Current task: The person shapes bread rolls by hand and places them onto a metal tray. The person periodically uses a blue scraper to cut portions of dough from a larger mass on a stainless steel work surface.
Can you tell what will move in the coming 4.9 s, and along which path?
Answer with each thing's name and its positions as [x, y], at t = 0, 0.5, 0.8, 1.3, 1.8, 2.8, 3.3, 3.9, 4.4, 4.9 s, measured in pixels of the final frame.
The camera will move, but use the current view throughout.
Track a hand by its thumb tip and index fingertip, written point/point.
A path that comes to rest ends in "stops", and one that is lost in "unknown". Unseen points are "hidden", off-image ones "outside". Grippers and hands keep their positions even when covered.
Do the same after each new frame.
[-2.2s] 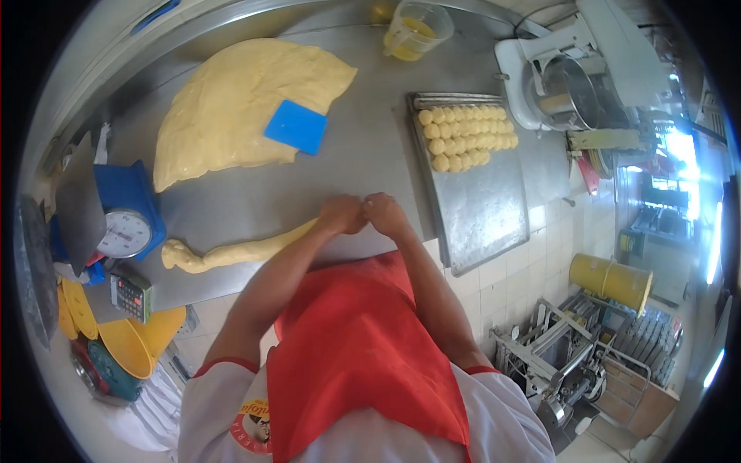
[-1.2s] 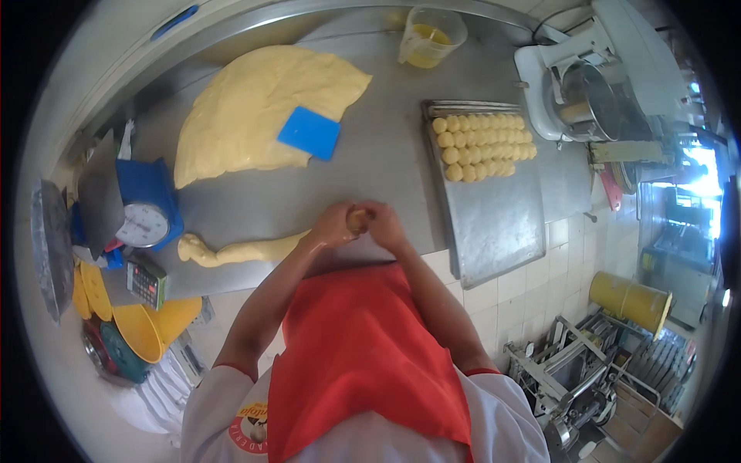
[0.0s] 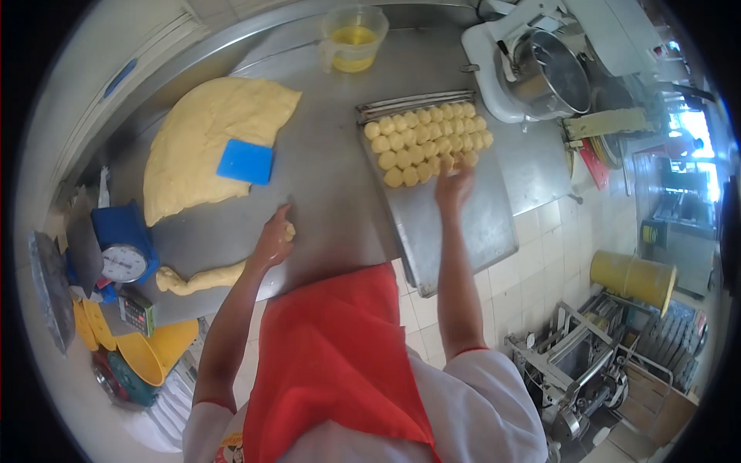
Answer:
long dough rope: [220, 277] [220, 276] [213, 277] [213, 277] [211, 278] [208, 278] [208, 278] [213, 275] [200, 281] [202, 280]
small dough ball: hidden hidden hidden hidden hidden [491, 181] [391, 179] hidden hidden hidden
small dough ball: hidden hidden hidden hidden hidden hidden hidden hidden [398, 222] [398, 194]
left hand: [290, 241]/[288, 206] [302, 246]/[299, 240] [295, 236]/[291, 236] [278, 246]/[276, 230] [282, 246]/[274, 215] [268, 246]/[261, 230] [265, 254]/[260, 223] [281, 251]/[279, 248] [264, 248]/[260, 229] [264, 258]/[253, 221]
right hand: [440, 158]/[457, 153] [288, 227]/[294, 229] [290, 232]/[296, 232] [486, 156]/[491, 158] [277, 235]/[275, 227] [494, 177]/[501, 175] [395, 183]/[399, 178] [270, 235]/[279, 240] [398, 220]/[402, 213] [366, 202]/[386, 201]

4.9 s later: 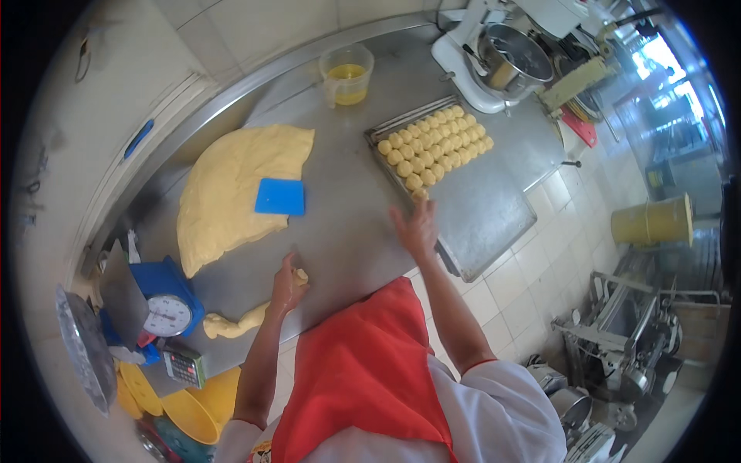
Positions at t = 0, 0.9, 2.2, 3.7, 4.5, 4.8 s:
long dough rope: [252, 318] [254, 318] [257, 316] [252, 316] [313, 299] [332, 295]
small dough ball: hidden [344, 305] [435, 190] stops
left hand: [310, 287]/[293, 254] [311, 272]/[303, 269] [303, 288]/[286, 261] [294, 294]/[284, 269] [304, 306]/[288, 295] [331, 310]/[306, 288]
right hand: [395, 209]/[412, 205] [344, 286]/[341, 286] [312, 282]/[308, 273] [435, 185]/[450, 179] [361, 272]/[361, 260] [366, 288]/[366, 263]

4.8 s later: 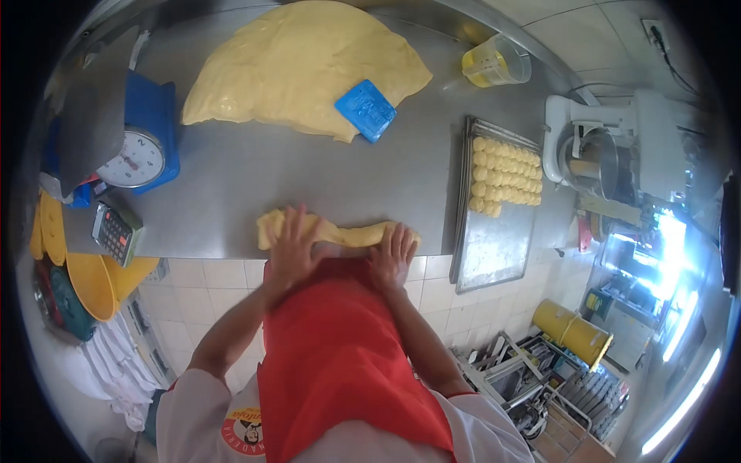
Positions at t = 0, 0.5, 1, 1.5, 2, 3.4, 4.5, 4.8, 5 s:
long dough rope: [338, 235] [353, 194] [357, 183] [366, 212] [356, 212] [344, 211] [317, 209] [322, 207] [331, 208]
small dough ball: hidden hidden hidden hidden [443, 223] [495, 210] [506, 208] stops
small dough ball: hidden hidden hidden hidden hidden hidden [452, 255] [502, 219] [503, 202]
left hand: [331, 250]/[317, 213] [305, 234]/[284, 211] [379, 199]/[375, 163] [421, 220]/[435, 199] [423, 233]/[427, 218] [405, 212]/[413, 191] [411, 211]/[402, 205] [389, 206]/[400, 184] [386, 212]/[401, 184]
right hand: [372, 247]/[388, 224] [392, 221]/[406, 197] [408, 183]/[427, 162] [480, 209]/[492, 198] [440, 218]/[437, 211] [491, 209]/[492, 206] [438, 241]/[432, 248] [500, 217]/[499, 215] [500, 199]/[502, 205]

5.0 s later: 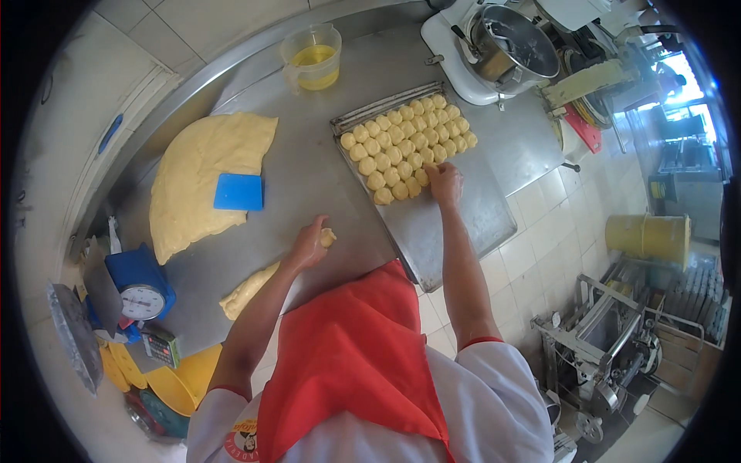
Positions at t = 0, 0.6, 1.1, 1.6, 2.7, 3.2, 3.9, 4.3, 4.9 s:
long dough rope: [272, 272] [273, 273] [262, 278] [266, 276] [261, 279] [263, 278] [263, 279] [253, 283] [254, 283]
small dough ball: hidden hidden [401, 218] [447, 169] stops
small dough ball: hidden hidden hidden hidden [453, 197] [461, 161] stops
small dough ball: hidden hidden hidden hidden hidden hidden [323, 255] [478, 172] [470, 157]
left hand: [325, 249]/[324, 217] [337, 250]/[334, 244] [318, 242]/[317, 238] [315, 249]/[308, 214] [306, 244]/[305, 229] [309, 254]/[298, 217] [311, 244]/[309, 242] [291, 242]/[287, 221] [302, 253]/[286, 214]
right hand: [432, 166]/[444, 170] [331, 230]/[337, 226] [403, 220]/[398, 211] [434, 170]/[447, 170] [461, 191]/[456, 189] [367, 200]/[373, 190] [319, 257]/[325, 255] [477, 167]/[484, 170] [316, 237]/[312, 228]

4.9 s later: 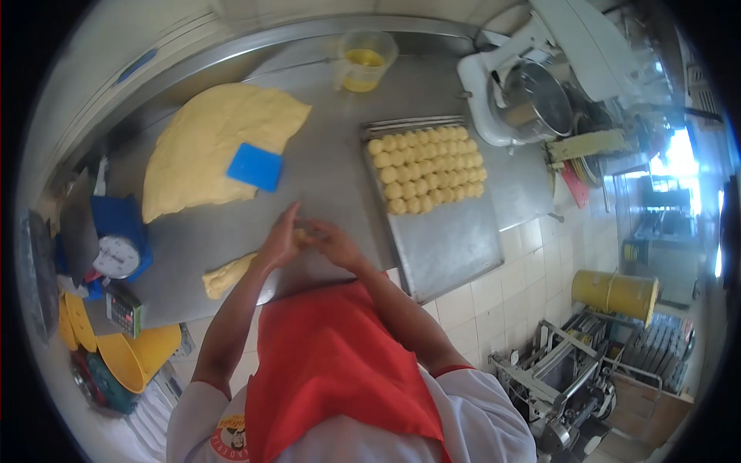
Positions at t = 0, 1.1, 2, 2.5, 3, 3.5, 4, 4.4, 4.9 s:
long dough rope: [247, 264] [235, 267] [250, 264] [229, 271] [236, 267] [242, 267] [233, 269] [229, 268] [236, 268]
small dough ball: hidden hidden [299, 234] [317, 285] [399, 220] stops
small dough ball: hidden hidden hidden hidden hidden [291, 245] [307, 293] [427, 228] [414, 219]
left hand: [301, 244]/[295, 201] [281, 237]/[284, 219] [304, 247]/[300, 238] [294, 233]/[291, 227] [281, 248]/[281, 215] [295, 260]/[296, 243] [289, 243]/[282, 248] [272, 247]/[275, 217] [277, 253]/[274, 218]
right hand: [321, 231]/[318, 222] [493, 194]/[499, 195] [297, 226]/[299, 222] [317, 270]/[316, 273] [391, 218]/[403, 215] [291, 240]/[291, 237] [305, 287]/[303, 286] [422, 227]/[429, 227] [291, 246]/[292, 235]

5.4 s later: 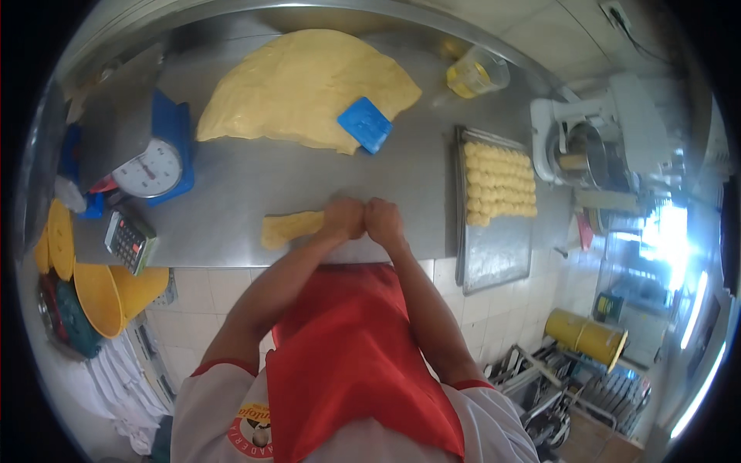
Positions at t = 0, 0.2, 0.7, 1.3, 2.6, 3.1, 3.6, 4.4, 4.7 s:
long dough rope: [306, 223] [280, 222] [328, 233] [323, 233] [297, 229] [299, 231] [308, 228] [367, 225] [367, 233]
small dough ball: hidden [394, 252] [486, 219] [492, 222] stops
small dough ball: hidden hidden hidden [386, 224] [500, 219] stops
small dough ball: hidden hidden hidden hidden hidden hidden [466, 236] [509, 220] [509, 220]
left hand: [357, 219]/[353, 217] [362, 193]/[351, 194] [377, 231]/[392, 206] [380, 236]/[375, 231] [349, 221]/[356, 189] [351, 223]/[347, 222] [387, 217]/[368, 214] [410, 232]/[421, 204] [411, 239]/[407, 236]
right hand: [361, 203]/[365, 211] [393, 250]/[386, 249] [481, 216]/[491, 219] [397, 212]/[389, 209] [403, 217]/[404, 205] [346, 202]/[349, 208] [469, 237]/[464, 227] [425, 224]/[424, 216] [422, 222]/[421, 222]

